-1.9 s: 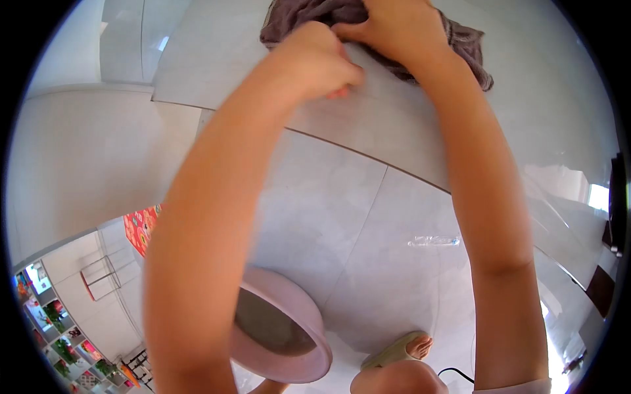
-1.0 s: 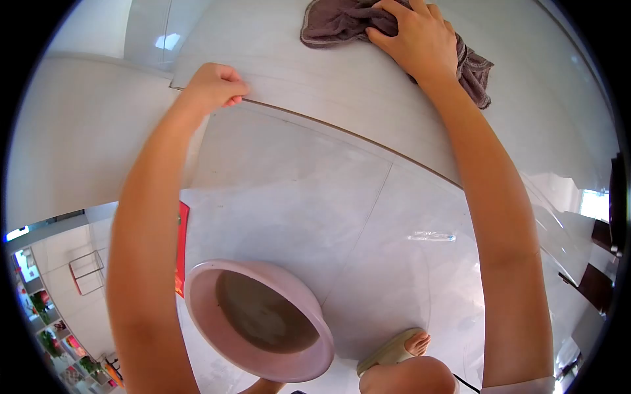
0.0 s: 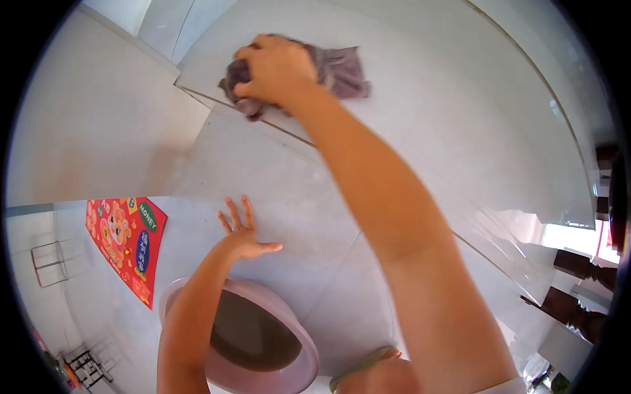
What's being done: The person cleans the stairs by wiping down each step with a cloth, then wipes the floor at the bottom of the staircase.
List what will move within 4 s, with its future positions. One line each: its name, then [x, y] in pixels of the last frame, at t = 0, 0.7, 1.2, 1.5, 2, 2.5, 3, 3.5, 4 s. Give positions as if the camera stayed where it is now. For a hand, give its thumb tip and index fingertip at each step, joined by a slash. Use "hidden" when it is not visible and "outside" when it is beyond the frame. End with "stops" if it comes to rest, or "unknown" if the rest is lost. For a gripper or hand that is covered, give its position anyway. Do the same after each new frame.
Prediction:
purple-gray cleaning cloth: [294, 75] [349, 105] [305, 90] [409, 183] [455, 118] [293, 203] [404, 77] [226, 61] [418, 223]
right hand: [246, 90]/[248, 67] [309, 111]/[310, 87] [232, 102]/[232, 84] [391, 244]/[395, 194] [441, 100]/[460, 73] [313, 207]/[301, 170] [388, 57]/[403, 24] [218, 66]/[204, 53] [427, 243]/[424, 221]

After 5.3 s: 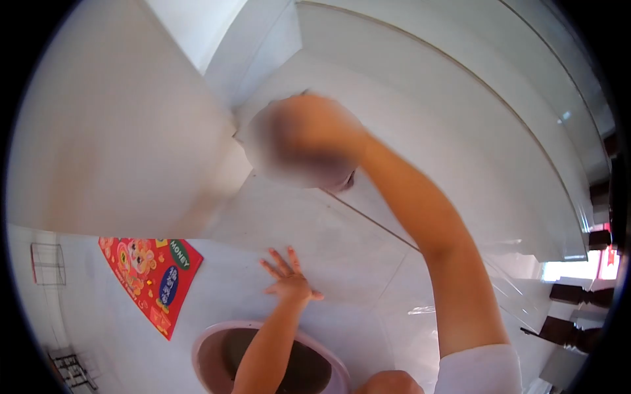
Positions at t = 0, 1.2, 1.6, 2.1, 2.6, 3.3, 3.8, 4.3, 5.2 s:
purple-gray cleaning cloth: [304, 143] [490, 304] [492, 183] [543, 270] [518, 307] [500, 322] [422, 288] [471, 310] [276, 211]
left hand: [324, 299]/[287, 247] [315, 296]/[281, 253] [311, 297]/[281, 245] [303, 293]/[273, 241] [297, 284]/[280, 235] [359, 351]/[351, 346] [347, 389]/[343, 384] [304, 357]/[296, 353] [256, 321]/[254, 314]
right hand: [279, 115]/[276, 104] [482, 317]/[496, 299] [490, 171]/[496, 155] [547, 259]/[553, 257] [511, 313]/[523, 307] [512, 320]/[510, 317] [419, 294]/[437, 280] [476, 304]/[481, 301] [275, 217]/[270, 196]

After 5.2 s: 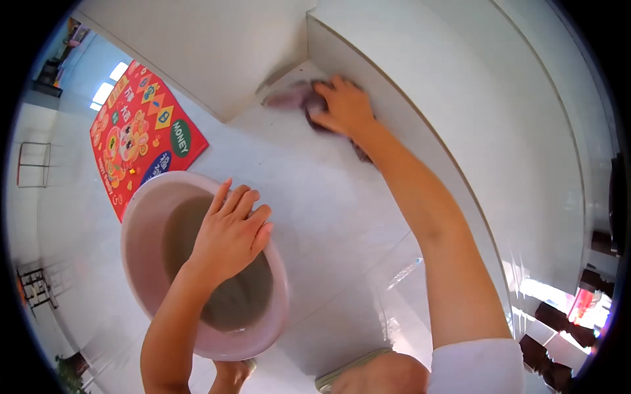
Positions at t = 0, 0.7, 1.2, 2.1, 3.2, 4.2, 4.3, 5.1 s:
purple-gray cleaning cloth: [320, 108] [314, 123] [354, 242] [340, 138] [410, 231] [409, 233] [402, 212] [348, 220]
left hand: [265, 225]/[265, 214] [277, 323]/[300, 302] [270, 346]/[284, 331] [289, 348]/[287, 326] [293, 81]/[298, 71] [333, 265]/[336, 260] [331, 297]/[338, 286] [238, 377]/[236, 365]
right hand: [317, 114]/[318, 91] [288, 97]/[294, 71] [346, 279]/[329, 277] [320, 124]/[329, 99] [403, 235]/[405, 212] [404, 231]/[404, 210] [397, 200]/[393, 180] [330, 272]/[325, 272]

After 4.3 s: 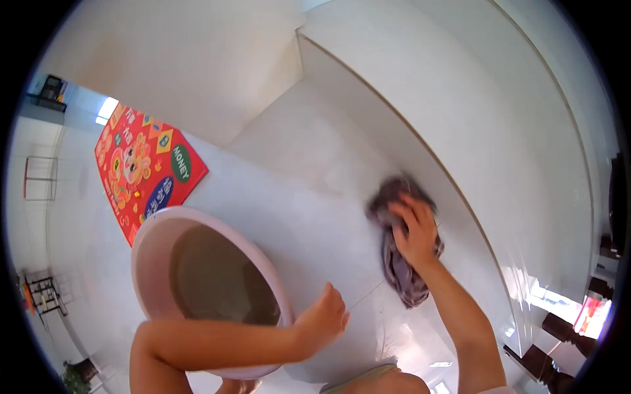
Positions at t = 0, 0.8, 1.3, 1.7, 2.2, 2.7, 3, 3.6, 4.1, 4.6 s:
purple-gray cleaning cloth: [404, 236] [349, 246] [402, 285] [314, 319] [272, 335] [258, 316] [189, 267] [421, 304] [356, 154] [457, 336]
pink plastic basin: [213, 293] [211, 289] [216, 285] [192, 312] [169, 347] [163, 354] [191, 360] stops
left hand: [332, 321]/[339, 311] [244, 392]/[243, 380] [215, 360]/[217, 347] [187, 370]/[188, 358] [175, 387]/[176, 381] [172, 386]/[175, 382] [128, 373]/[120, 370] [262, 257]/[257, 262] stops
right hand: [399, 223]/[394, 205] [331, 296]/[326, 297] [417, 297]/[401, 283] [324, 336]/[302, 335] [262, 336]/[254, 327] [247, 324]/[235, 314] [166, 280]/[163, 266] [423, 287]/[437, 277] [334, 155]/[330, 133] [464, 333]/[479, 323]

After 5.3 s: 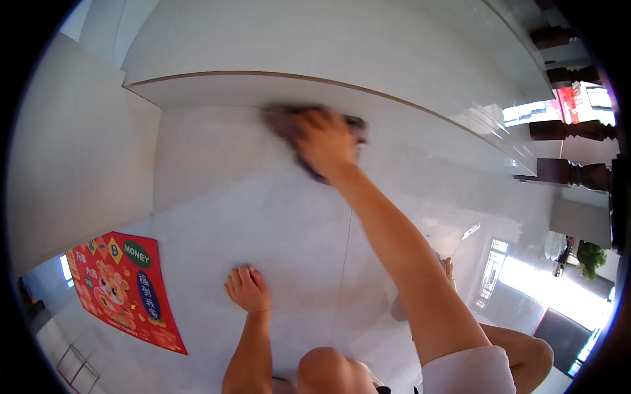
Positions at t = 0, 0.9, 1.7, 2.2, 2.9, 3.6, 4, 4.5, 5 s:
purple-gray cleaning cloth: [314, 136] [324, 280] [275, 313] [395, 263] [430, 272] [453, 225] [449, 210] [451, 169] [496, 195]
left hand: [249, 267]/[250, 273] [253, 264]/[249, 273] [384, 330]/[383, 333] [330, 328]/[320, 315] [441, 262]/[432, 241] [447, 225]/[438, 216] [440, 215]/[435, 205] [444, 149]/[436, 146] [500, 185]/[503, 181]
right hand: [301, 138]/[302, 122] [307, 303]/[303, 289] [273, 337]/[256, 336] [379, 278]/[380, 261] [439, 267]/[434, 261] [463, 236]/[460, 227] [457, 227]/[457, 216] [462, 180]/[461, 170] [494, 214]/[499, 207]

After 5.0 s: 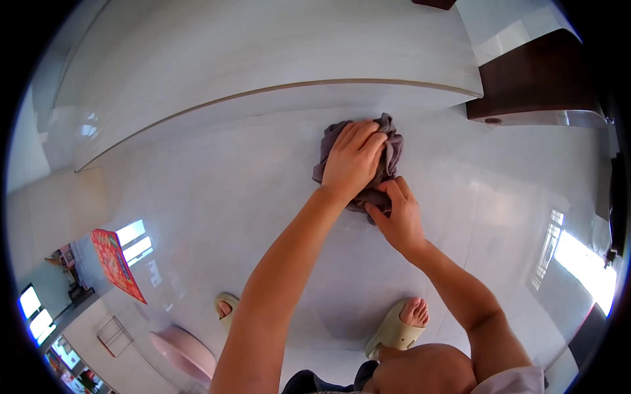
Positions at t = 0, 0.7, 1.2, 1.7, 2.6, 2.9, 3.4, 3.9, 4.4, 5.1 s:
purple-gray cleaning cloth: [360, 165] [330, 136] [387, 182] [372, 193] [467, 81] [439, 49] [457, 88] [521, 189] [454, 181] [493, 166]
left hand: [375, 143]/[378, 132] [326, 111]/[324, 106] [415, 198]/[429, 189] [345, 217]/[337, 168] [364, 209]/[363, 174] [333, 216]/[342, 172] [329, 218]/[333, 173] [340, 233]/[336, 172] [339, 234]/[335, 172] [478, 180]/[500, 156]
right hand: [371, 203]/[377, 190] [353, 169]/[352, 154] [368, 245]/[373, 224] [377, 199]/[391, 147] [465, 91]/[472, 55] [433, 50]/[431, 45] [447, 107]/[451, 90] [524, 188]/[527, 170] [445, 206]/[452, 191] [481, 183]/[492, 158]

